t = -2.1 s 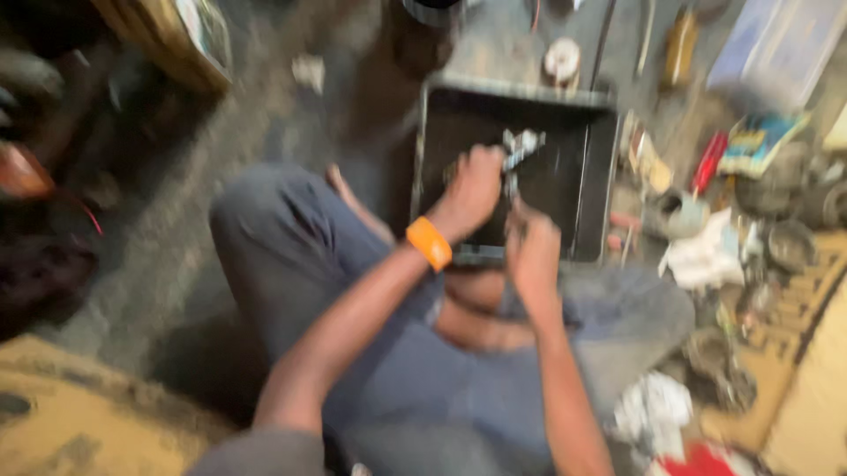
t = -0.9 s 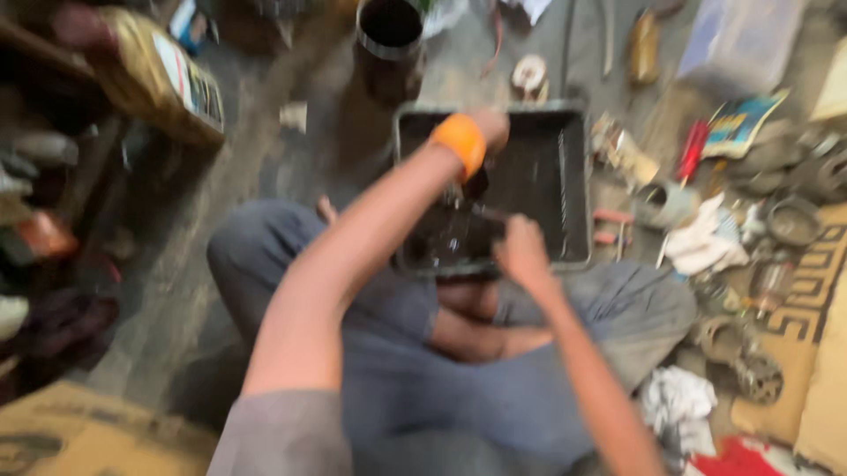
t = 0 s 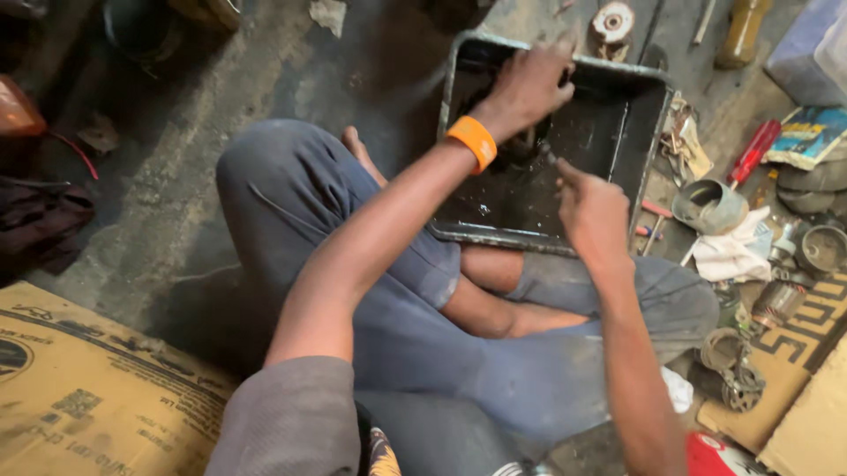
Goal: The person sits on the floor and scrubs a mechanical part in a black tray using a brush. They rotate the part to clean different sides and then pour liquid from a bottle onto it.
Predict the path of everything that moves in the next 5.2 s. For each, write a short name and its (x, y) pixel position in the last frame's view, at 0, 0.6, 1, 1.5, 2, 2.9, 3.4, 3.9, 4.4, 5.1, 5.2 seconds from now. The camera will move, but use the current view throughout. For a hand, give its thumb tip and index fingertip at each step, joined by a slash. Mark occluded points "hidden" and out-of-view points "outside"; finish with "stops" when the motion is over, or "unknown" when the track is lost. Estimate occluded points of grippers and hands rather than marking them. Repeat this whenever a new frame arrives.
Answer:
small cleaning brush: (551, 157) (524, 183) (550, 149) (549, 147) (540, 153) (535, 168) (553, 161) (542, 175) (543, 178) (564, 166) (567, 154)
left hand: (565, 85)/(564, 39) (577, 96)/(580, 54) (570, 101)/(579, 60) (561, 76)/(550, 44) (560, 86)/(550, 55) (557, 87)/(550, 57) (558, 73)/(546, 53) (527, 87)/(502, 59) (522, 90)/(496, 68) (528, 94)/(505, 78) (528, 93)/(505, 81)
right hand: (562, 195)/(553, 169) (535, 199)/(529, 177) (578, 190)/(560, 157) (544, 184)/(543, 155) (549, 185)/(544, 156) (551, 198)/(541, 172) (555, 191)/(558, 167) (552, 189)/(553, 166) (553, 191)/(553, 170) (585, 176)/(571, 158) (585, 175)/(571, 158)

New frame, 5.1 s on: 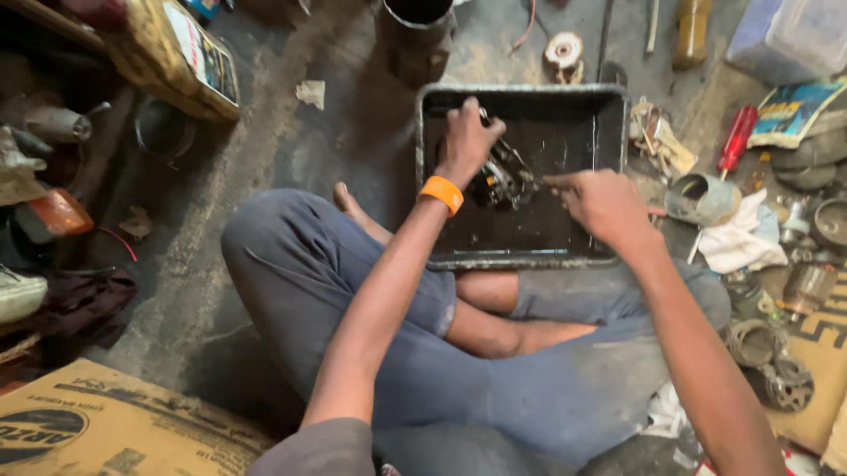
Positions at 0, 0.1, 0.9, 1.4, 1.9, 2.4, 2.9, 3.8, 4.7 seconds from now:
metal mechanical part with pulley: (502, 169) (503, 174) (479, 167) (503, 144) (492, 151) (487, 148) (486, 157) (493, 147) (495, 161)
small cleaning brush: (540, 182) (541, 171) (536, 176) (533, 181) (533, 158) (532, 161) (525, 165) (532, 159) (531, 178)
left hand: (499, 121)/(476, 111) (499, 120)/(477, 113) (479, 160)/(470, 156) (489, 168)/(485, 149) (486, 161)/(479, 153) (476, 152)/(470, 158) (470, 149)/(463, 163) (489, 160)/(484, 160) (484, 153)/(480, 156)
right hand: (561, 188)/(546, 174) (561, 187)/(546, 173) (543, 202)/(538, 191) (543, 211)/(536, 192) (540, 184)/(534, 153) (533, 192)/(533, 160) (541, 194)/(538, 158) (542, 197)/(538, 169) (547, 205)/(545, 179)

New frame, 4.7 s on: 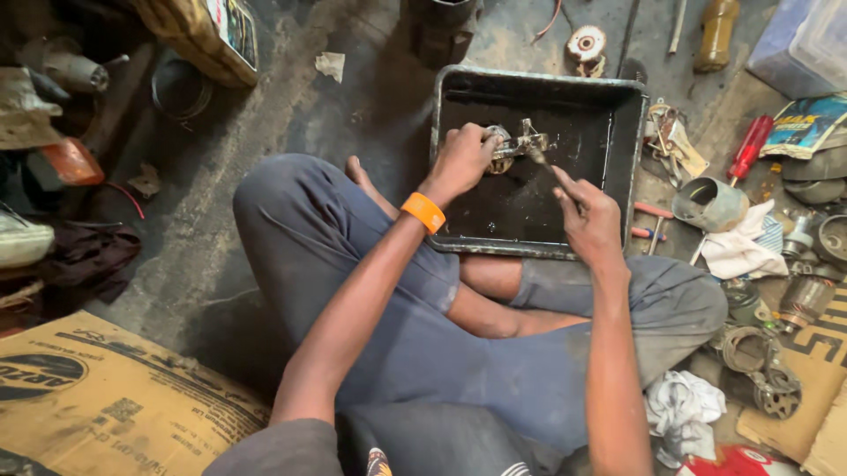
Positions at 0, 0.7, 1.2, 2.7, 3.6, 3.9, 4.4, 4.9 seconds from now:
metal mechanical part with pulley: (511, 145) (509, 144) (512, 140) (514, 135) (518, 116) (510, 113) (516, 119) (506, 103)
small cleaning brush: (545, 164) (520, 168) (533, 164) (530, 163) (541, 170) (540, 143) (540, 150) (529, 144)
left hand: (500, 136)/(496, 140) (496, 143)/(496, 150) (490, 146)/(490, 150) (491, 143)/(498, 155) (507, 135)/(487, 134) (505, 141)/(502, 156) (506, 150)/(500, 152) (511, 161)/(506, 160)
right hand: (559, 192)/(559, 166) (528, 199)/(528, 172) (530, 191)/(532, 164) (531, 194)/(531, 171) (549, 203)/(541, 185) (557, 185)/(550, 154) (544, 189)/(540, 157) (531, 193)/(538, 167)

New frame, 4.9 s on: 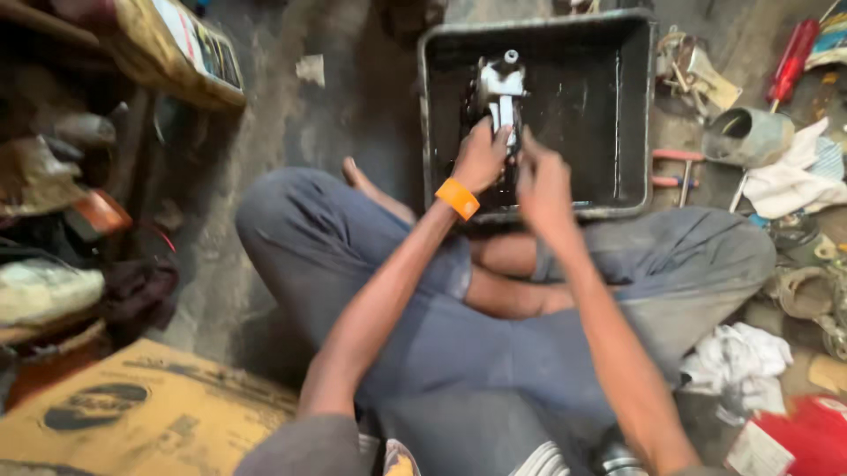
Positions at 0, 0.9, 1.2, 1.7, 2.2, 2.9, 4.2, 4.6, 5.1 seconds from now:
metal mechanical part with pulley: (498, 90) (481, 97) (493, 102) (487, 124) (486, 113) (492, 94) (491, 107) (493, 108) (500, 123)
small cleaning brush: (520, 132) (516, 145) (508, 119) (513, 145) (512, 138) (509, 132) (513, 114) (537, 117) (541, 154)
left hand: (511, 150)/(506, 149) (483, 130)/(473, 143) (491, 131)/(479, 129) (488, 131)/(470, 130) (483, 127)/(482, 143) (476, 117)/(484, 139) (487, 138)/(477, 134) (487, 138)/(477, 133) (480, 140)/(480, 124)
right hand: (529, 183)/(532, 155) (538, 174)/(527, 149) (521, 143)/(507, 114) (535, 167)/(523, 138) (519, 170)/(513, 142) (533, 171)/(518, 158) (531, 146)/(520, 117) (552, 151)/(551, 129) (557, 171)/(550, 149)

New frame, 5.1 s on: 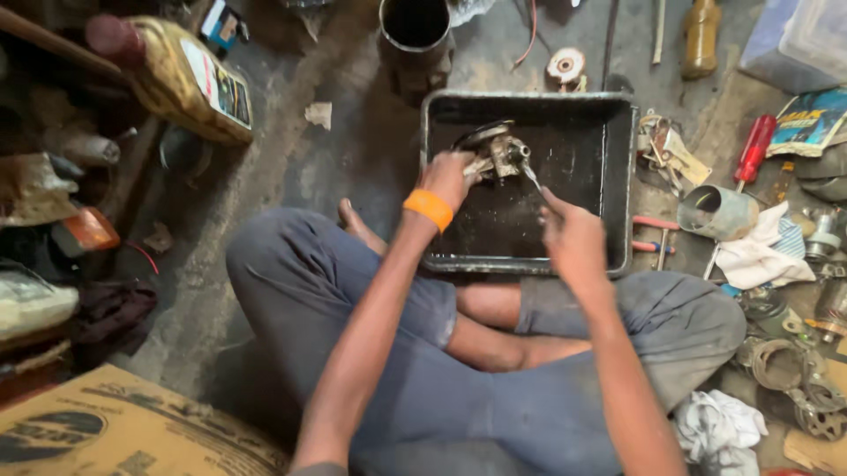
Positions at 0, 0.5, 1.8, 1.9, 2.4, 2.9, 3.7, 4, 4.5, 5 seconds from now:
metal mechanical part with pulley: (495, 149) (496, 142) (496, 135) (493, 139) (503, 143) (503, 132) (497, 148) stops
small cleaning brush: (535, 181) (552, 152) (510, 153) (506, 156) (531, 158) (518, 167) (525, 201) (520, 166) (507, 196) (514, 160)
left hand: (476, 164)/(475, 149) (462, 141)/(473, 135) (473, 161)/(470, 146) (474, 163)/(470, 141) (477, 156)/(479, 136) (486, 169)/(470, 140) (476, 168)/(498, 109) (514, 158)/(507, 106) (511, 149)/(511, 101) (509, 136)/(502, 101)
right hand: (549, 199)/(544, 177) (569, 179)/(564, 156) (520, 181)/(515, 157) (517, 187)/(512, 163) (537, 178)/(528, 164) (538, 194)/(536, 172) (537, 214)/(537, 198) (533, 193)/(523, 171) (526, 212)/(506, 184) (533, 196)/(522, 170)

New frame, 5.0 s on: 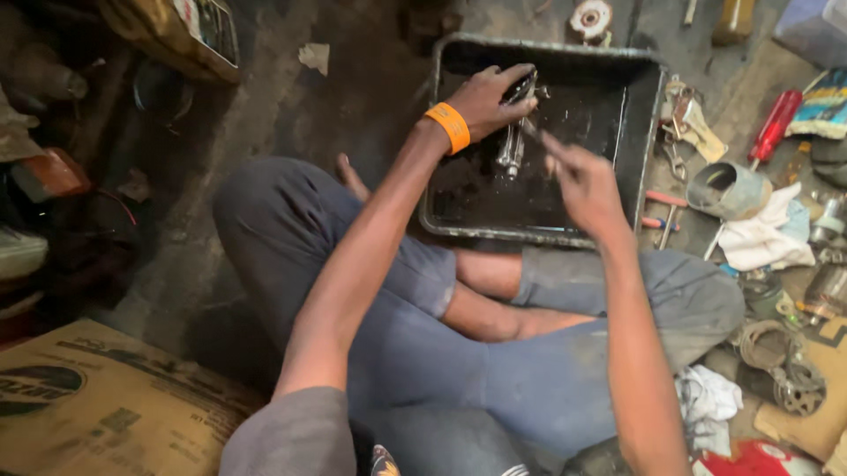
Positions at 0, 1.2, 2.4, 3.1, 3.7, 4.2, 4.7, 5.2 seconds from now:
metal mechanical part with pulley: (517, 116) (508, 107) (515, 100) (519, 121) (528, 118) (524, 128) (515, 123) (490, 119)
small cleaning brush: (536, 134) (545, 126) (531, 143) (524, 160) (541, 133) (556, 162) (538, 171) (527, 157)
left hand: (531, 108)/(527, 67) (505, 70)/(496, 60) (530, 96)/(496, 58) (536, 103)/(505, 45) (541, 106)/(515, 62) (545, 108)/(514, 61) (533, 106)/(499, 67) (501, 135)/(472, 80)
right hand: (554, 175)/(545, 145) (549, 163)/(553, 135) (545, 177)/(540, 151) (540, 173)/(528, 149) (552, 147)/(541, 127) (571, 187)/(568, 163) (552, 201)/(550, 176) (537, 182)/(534, 161)

